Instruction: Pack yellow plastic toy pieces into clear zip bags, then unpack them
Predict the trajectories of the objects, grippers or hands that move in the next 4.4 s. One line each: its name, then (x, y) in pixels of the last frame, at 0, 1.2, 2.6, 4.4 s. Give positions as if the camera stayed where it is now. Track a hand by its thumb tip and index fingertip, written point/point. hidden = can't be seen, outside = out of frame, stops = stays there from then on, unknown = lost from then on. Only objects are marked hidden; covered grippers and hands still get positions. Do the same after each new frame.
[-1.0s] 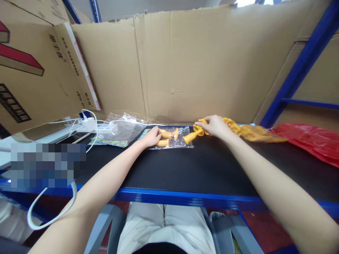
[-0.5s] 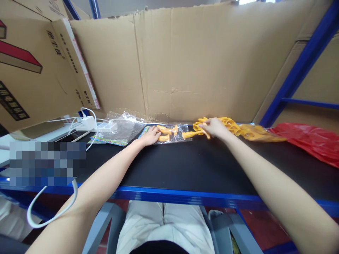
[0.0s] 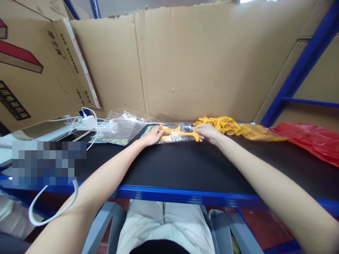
yellow plastic toy piece: (190, 135) (187, 136) (178, 138) hidden
left hand: (163, 130)/(162, 127) (164, 127)/(167, 128) (165, 124)/(169, 128) (162, 132)/(164, 131)
right hand: (191, 129)/(194, 133) (189, 130)/(189, 134) (185, 139)/(187, 139) (206, 135)/(195, 132)

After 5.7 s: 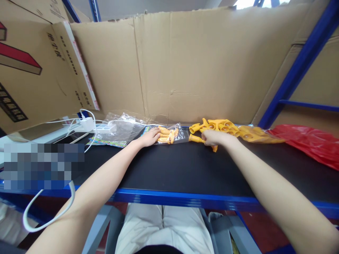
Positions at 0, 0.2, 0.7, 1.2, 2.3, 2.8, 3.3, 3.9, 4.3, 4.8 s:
clear zip bag with colorful header: (166, 135) (167, 135) (170, 137) (171, 139) stops
yellow plastic toy piece: (202, 141) (200, 134) (191, 136) (186, 141) (180, 139) (179, 138) (178, 138) (176, 136) (174, 138) (174, 139)
left hand: (161, 134)/(163, 132) (161, 134)/(162, 132) (163, 133)/(165, 131) (163, 128)/(166, 128) (167, 134)/(164, 129) (167, 136)/(168, 135) (168, 133)/(168, 135) (158, 123)/(162, 127) (162, 130)/(161, 128) (160, 127)/(162, 129)
right hand: (209, 144)/(205, 144) (206, 138)/(204, 138) (194, 139)/(191, 139) (186, 142)/(185, 142) (186, 139)/(189, 141) (185, 138)/(185, 140) (182, 138)/(185, 139) (180, 137)/(183, 141) (179, 142)/(185, 149) (179, 144)/(185, 150)

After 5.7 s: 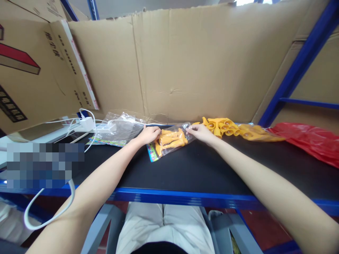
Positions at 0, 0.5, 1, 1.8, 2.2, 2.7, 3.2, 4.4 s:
clear zip bag with colorful header: (169, 141) (171, 144) (175, 148) (172, 153) (171, 153) (170, 154) (173, 153) (177, 155)
left hand: (159, 130)/(162, 133) (163, 131)/(163, 133) (165, 133)/(166, 133) (161, 132)/(159, 131) (161, 131)/(158, 135) (163, 130)/(158, 130) (160, 133)/(158, 130) (160, 135)/(161, 134)
right hand: (186, 129)/(188, 135) (192, 130)/(200, 141) (190, 135)/(192, 139) (184, 138)/(184, 137) (185, 138)/(184, 137) (182, 137)/(181, 137) (184, 136)/(185, 135) (186, 138)/(186, 136)

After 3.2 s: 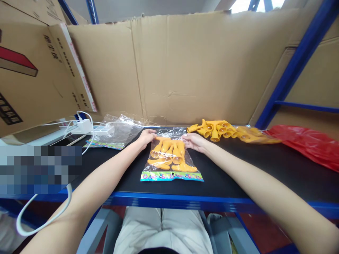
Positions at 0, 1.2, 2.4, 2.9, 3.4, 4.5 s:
clear zip bag with colorful header: (171, 155) (175, 158) (175, 159) (174, 158) (176, 158) (181, 163)
left hand: (158, 136)/(157, 132) (158, 138)/(160, 136) (161, 138)/(160, 138) (162, 136)/(162, 134) (156, 137)/(161, 138) (162, 137)/(164, 143)
right hand: (182, 138)/(183, 137) (184, 141)/(185, 139) (186, 141)/(183, 139) (187, 141)/(183, 139) (189, 143)/(189, 142) (179, 141)/(179, 143)

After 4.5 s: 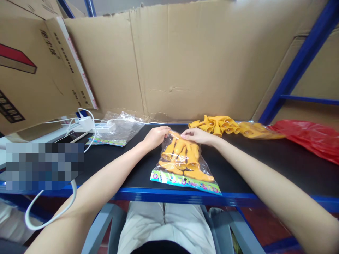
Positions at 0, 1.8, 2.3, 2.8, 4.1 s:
clear zip bag with colorful header: (183, 159) hidden (266, 127) stops
left hand: (163, 134)/(166, 139) (151, 129)/(154, 132) (151, 130)/(155, 133) (152, 130)/(155, 133) (135, 134)/(134, 129)

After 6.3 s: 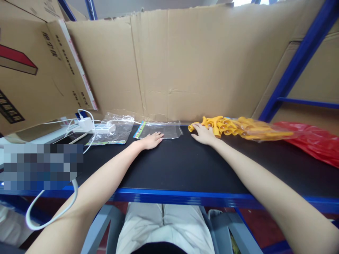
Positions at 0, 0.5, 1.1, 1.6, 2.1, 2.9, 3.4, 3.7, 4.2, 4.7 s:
clear zip bag with colorful header: (159, 130) (159, 130) (159, 130) (158, 131) (157, 133) (152, 134) (155, 133) (157, 132) (160, 135) (163, 135)
yellow plastic toy piece: (194, 127) (196, 124) (191, 128) (184, 133) (187, 136) (182, 138) (178, 135) (175, 135) (169, 140) (172, 137)
right hand: (192, 134)/(192, 126) (196, 131)/(195, 131) (197, 131)/(195, 128) (191, 135)/(188, 129) (192, 140)/(190, 135) (189, 142)/(183, 137) (184, 138)/(182, 134) (178, 139)/(176, 135) (175, 145)/(176, 142) (178, 140)/(180, 140)

